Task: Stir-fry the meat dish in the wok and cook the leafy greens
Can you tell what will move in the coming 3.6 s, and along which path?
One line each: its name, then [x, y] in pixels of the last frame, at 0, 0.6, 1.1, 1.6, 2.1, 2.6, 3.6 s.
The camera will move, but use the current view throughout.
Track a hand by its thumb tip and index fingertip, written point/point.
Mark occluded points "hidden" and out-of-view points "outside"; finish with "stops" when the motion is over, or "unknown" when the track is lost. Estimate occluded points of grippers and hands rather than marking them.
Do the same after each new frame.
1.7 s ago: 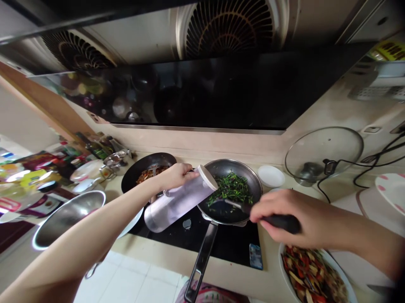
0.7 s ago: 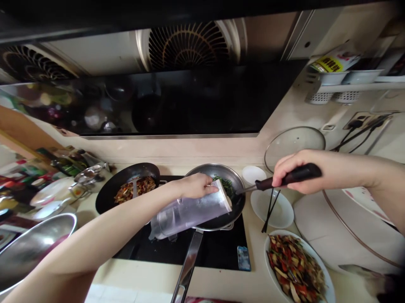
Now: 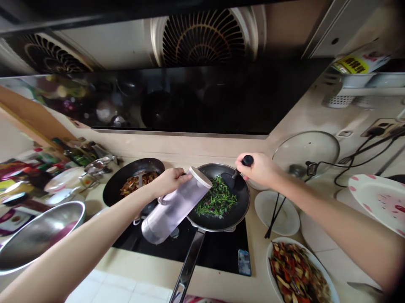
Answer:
clear water pitcher with white lid: [176, 205] [161, 201] [153, 210] [153, 216] [158, 217] [168, 216] [168, 205]
black-handled spatula: [237, 173] [223, 185] [223, 198] [210, 178] [261, 191] [253, 191] [244, 196]
leafy greens: [216, 199] [208, 198] [204, 200] [208, 200] [208, 199] [214, 202] [216, 203]
left hand: [194, 176]/[187, 181] [170, 173]/[164, 180] [158, 180]/[151, 188] [160, 184]/[153, 192] [170, 186]/[162, 193] [182, 185]/[174, 192] [194, 175]/[186, 177]
right hand: [238, 162]/[239, 168] [233, 204]/[229, 209] [241, 208]/[235, 216] [213, 162]/[213, 165] [285, 179]/[286, 179] [277, 185]/[277, 187] [270, 196]/[268, 197]

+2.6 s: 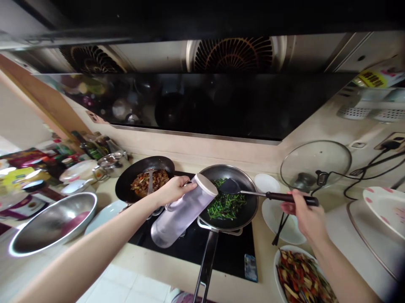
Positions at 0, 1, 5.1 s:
clear water pitcher with white lid: [184, 211] [181, 199] [96, 174]
black-handled spatula: [265, 194] [256, 198] [205, 256]
leafy greens: [225, 203] [224, 201] [219, 194]
left hand: [198, 183]/[189, 189] [209, 174]/[201, 176] unknown
right hand: [291, 190]/[290, 192] [284, 201]/[280, 201] outside

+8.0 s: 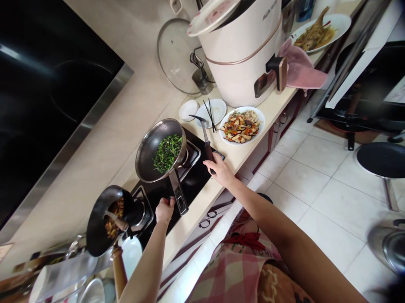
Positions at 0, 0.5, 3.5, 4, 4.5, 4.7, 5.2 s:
black-handled spatula: [207, 141] [211, 147] stops
small white seasoning container: hidden hidden hidden hidden [159, 228] [164, 222] [149, 230]
small white plastic spoon: hidden hidden hidden hidden [168, 222] [172, 215] [157, 218]
right hand: [209, 167]/[203, 164] [212, 180]/[210, 166] unknown

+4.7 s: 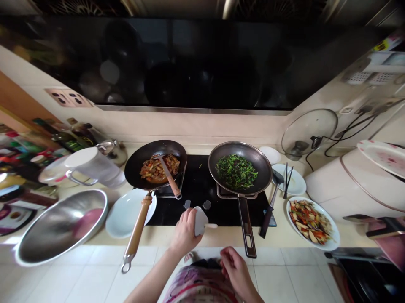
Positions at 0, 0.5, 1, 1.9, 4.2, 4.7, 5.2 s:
small white plastic spoon: [211, 226] [207, 220] [205, 225] [208, 226] [264, 172] [251, 167] [249, 172]
left hand: [198, 232]/[198, 212] [190, 217]/[188, 210] [188, 231]/[186, 217] [187, 243]/[184, 231] unknown
right hand: [221, 251]/[221, 258] [209, 223]/[212, 223] [209, 227]/[210, 232] [216, 226]/[216, 231] [275, 174]/[276, 177] [262, 170]/[262, 173] [253, 179]/[254, 179]

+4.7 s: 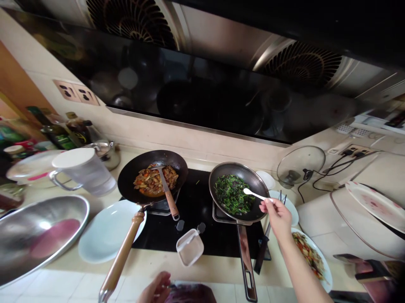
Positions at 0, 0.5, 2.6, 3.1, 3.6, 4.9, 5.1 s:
black-handled spatula: [266, 235] [266, 235] [325, 240] [274, 223] [270, 192] [269, 217] [271, 205]
leafy greens: [234, 194] [234, 194] [234, 194] [235, 184] [226, 187] stops
small white plastic spoon: [255, 194] [252, 199] [194, 272] stops
right hand: [266, 199]/[264, 201] [256, 206]/[255, 206] [354, 297]/[346, 282] [293, 253]/[282, 251] [288, 186]/[289, 188] [296, 251]/[287, 253] [288, 224]/[280, 223]

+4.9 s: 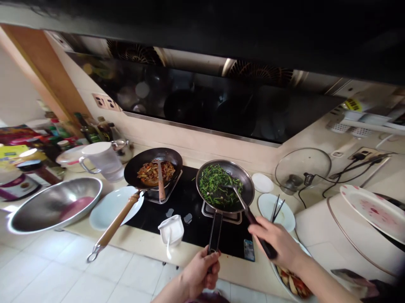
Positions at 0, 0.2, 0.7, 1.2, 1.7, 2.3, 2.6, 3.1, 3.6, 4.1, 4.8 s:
black-handled spatula: [246, 209] [247, 196] [245, 198] [243, 199] [243, 197] [260, 184] [246, 195] [249, 194] [271, 180] [240, 182] [229, 175]
leafy greens: [220, 185] [220, 185] [222, 187] [222, 186] [223, 186] [223, 185] [222, 186] [221, 186] [223, 184] [219, 185] [224, 194]
right hand: [259, 239]/[251, 239] [255, 213]/[248, 211] [251, 215]/[243, 214] [249, 218]/[244, 219] [252, 217]/[247, 218] [268, 190]/[265, 190] [253, 210]/[246, 211] [269, 215]/[261, 216] [274, 179]/[273, 178] [246, 196]/[240, 196] [236, 173]/[233, 175]

